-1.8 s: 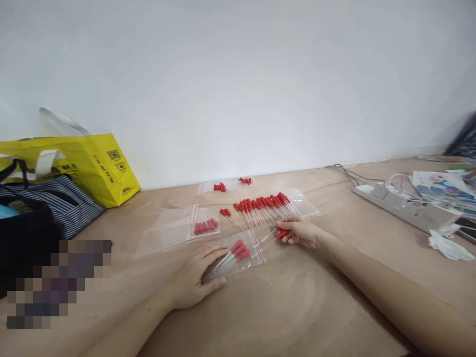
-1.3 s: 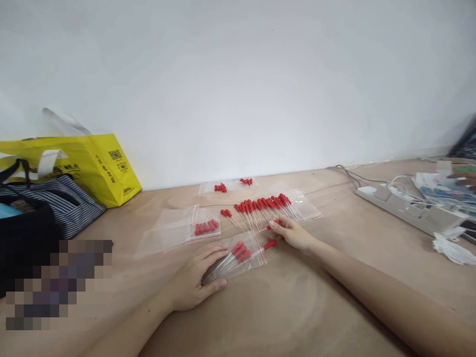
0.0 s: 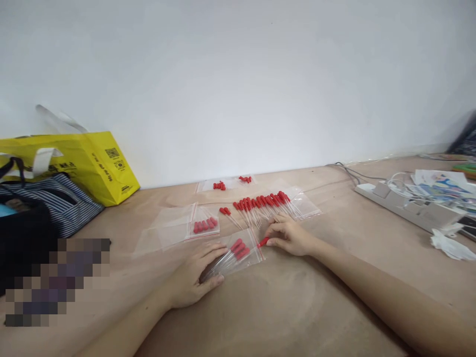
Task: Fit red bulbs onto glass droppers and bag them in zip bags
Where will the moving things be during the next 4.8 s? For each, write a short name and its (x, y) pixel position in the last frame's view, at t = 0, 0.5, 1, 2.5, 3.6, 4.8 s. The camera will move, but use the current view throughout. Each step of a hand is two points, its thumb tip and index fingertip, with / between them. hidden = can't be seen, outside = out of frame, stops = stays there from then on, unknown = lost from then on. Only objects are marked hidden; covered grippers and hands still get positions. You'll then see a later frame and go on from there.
glass dropper with red bulb: (256, 248) (239, 264) (232, 266) (232, 266) hidden hidden
glass dropper with red bulb: (269, 222) (269, 222) (269, 222) (271, 231) (239, 245) hidden
right hand: (267, 246)/(266, 243) (252, 259)/(251, 260) (249, 253)/(256, 253) (271, 234)/(273, 234) (251, 242)/(242, 244) unknown

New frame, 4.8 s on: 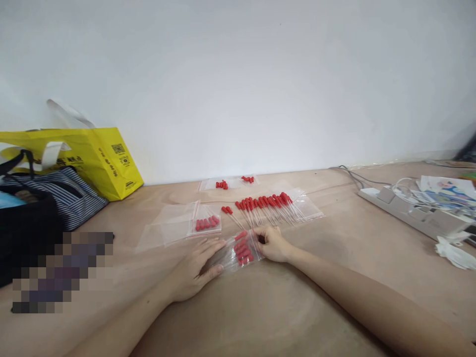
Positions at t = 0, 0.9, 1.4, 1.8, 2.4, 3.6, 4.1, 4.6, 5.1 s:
clear zip bag with red strip: (235, 253) (235, 254) (231, 252) (229, 252) (237, 239) (235, 234) (236, 233) (235, 235) (234, 240)
left hand: (221, 267)/(228, 243) (221, 271)/(229, 249) (211, 249)/(220, 239) (225, 268)/(234, 250) (236, 254)/(239, 244) (219, 250)/(223, 253) (245, 249)/(248, 253) (238, 250)/(239, 255) (209, 254)/(214, 257)

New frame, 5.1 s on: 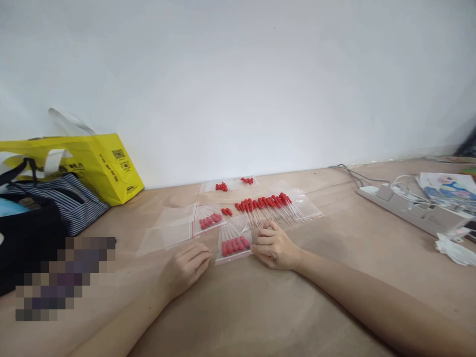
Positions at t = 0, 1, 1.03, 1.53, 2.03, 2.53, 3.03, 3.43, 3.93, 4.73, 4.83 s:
clear zip bag with red strip: (234, 242) (212, 221) (209, 214) (209, 219) stops
clear zip bag with red strip: hidden hidden hidden hidden (175, 227) (207, 248) (228, 256) (232, 258) stops
left hand: (208, 256)/(213, 259) (213, 223)/(210, 219) (211, 219)/(208, 215) (197, 211)/(193, 204) (185, 219)/(184, 221) (217, 259)/(217, 265) (239, 276)/(236, 242) (243, 277)/(240, 244) (241, 275)/(239, 241) (235, 269)/(236, 243) (235, 269)/(236, 244)
right hand: (255, 250)/(256, 255) (254, 265)/(254, 266) (254, 265)/(254, 266) (254, 265)/(253, 264) (254, 264)/(253, 264) (255, 253)/(254, 253) (256, 258)/(250, 251) (263, 279)/(255, 268) (263, 290)/(240, 260) (251, 202)/(252, 201) (249, 201)/(250, 202)

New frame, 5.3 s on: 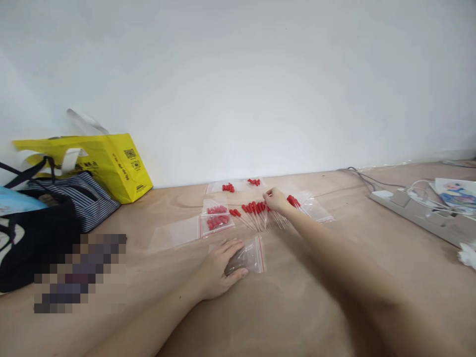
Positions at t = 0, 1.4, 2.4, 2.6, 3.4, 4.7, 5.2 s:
glass dropper with red bulb: (270, 205) (255, 260) (250, 258) stops
glass dropper with red bulb: hidden hidden (254, 214) (268, 213) (265, 252) (251, 260) (251, 260)
glass dropper with red bulb: hidden hidden hidden hidden hidden (270, 217) (283, 238)
left hand: (245, 271)/(246, 245) (238, 283)/(240, 246) (240, 280)/(247, 256) (239, 279)/(245, 254) (242, 280)/(245, 251) (232, 276)/(240, 252) (233, 274)/(242, 250)
right hand: (265, 197)/(265, 198) (261, 255)/(259, 256) (254, 200)/(255, 202) (271, 196)/(271, 197) (272, 247)/(274, 245) (268, 197)/(269, 201) (289, 218)/(292, 225)

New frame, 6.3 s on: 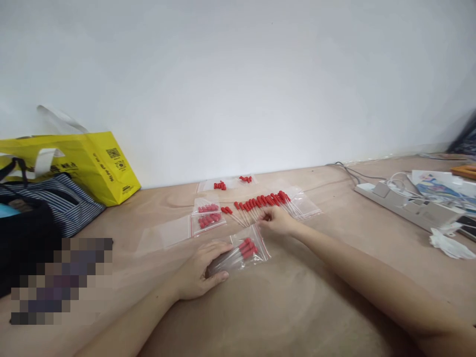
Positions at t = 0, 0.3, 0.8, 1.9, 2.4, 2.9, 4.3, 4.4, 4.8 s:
glass dropper with red bulb: (235, 216) (232, 213) (240, 208) (272, 239) (257, 246) (241, 255) (241, 252) (241, 252) hidden
glass dropper with red bulb: (231, 216) (231, 216) (231, 216) (231, 216) (231, 216) (231, 216) (284, 217) (280, 223) (262, 240)
left hand: (227, 273)/(234, 248) (225, 275)/(234, 250) (225, 276)/(234, 252) (228, 267)/(233, 247) (228, 267)/(233, 245) (230, 267)/(235, 245) (223, 261)/(230, 239) stops
right hand: (255, 226)/(257, 227) (228, 212)/(230, 208) (236, 204)/(236, 199) (276, 227)/(282, 225) (267, 241)/(266, 239) (253, 253)/(252, 249) (281, 213)/(286, 204) (278, 219)/(284, 211) (270, 232)/(268, 229)

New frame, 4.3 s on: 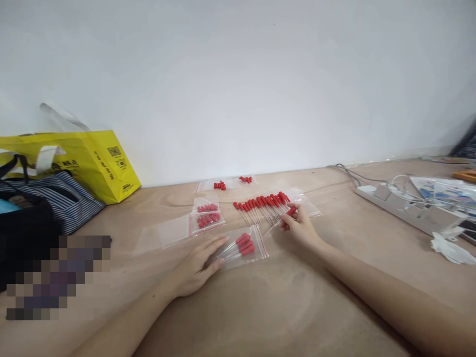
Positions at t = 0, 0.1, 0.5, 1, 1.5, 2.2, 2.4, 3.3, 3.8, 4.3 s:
clear zip bag with red strip: (237, 249) (237, 249) (235, 249) (235, 247) (234, 248) (237, 250) (237, 249) (234, 244) (228, 242) (229, 240)
glass dropper with red bulb: (283, 218) (279, 224) (261, 241) (253, 246) (248, 244) (246, 258) hidden hidden hidden hidden
left hand: (221, 262)/(229, 240) (217, 265)/(225, 241) (221, 265)/(227, 242) (222, 265)/(228, 241) (221, 266)/(227, 242) (222, 266)/(227, 243) (222, 265)/(228, 243) (215, 248)/(221, 236) (214, 265)/(229, 252) (222, 260)/(231, 256)
right hand: (281, 214)/(286, 206) (277, 220)/(284, 212) (269, 233)/(267, 230) (261, 243)/(260, 239) (259, 241)/(259, 240) (262, 262)/(260, 257) (256, 257)/(262, 255) (263, 238)/(254, 232) (255, 254)/(247, 248) (252, 241)/(251, 242)

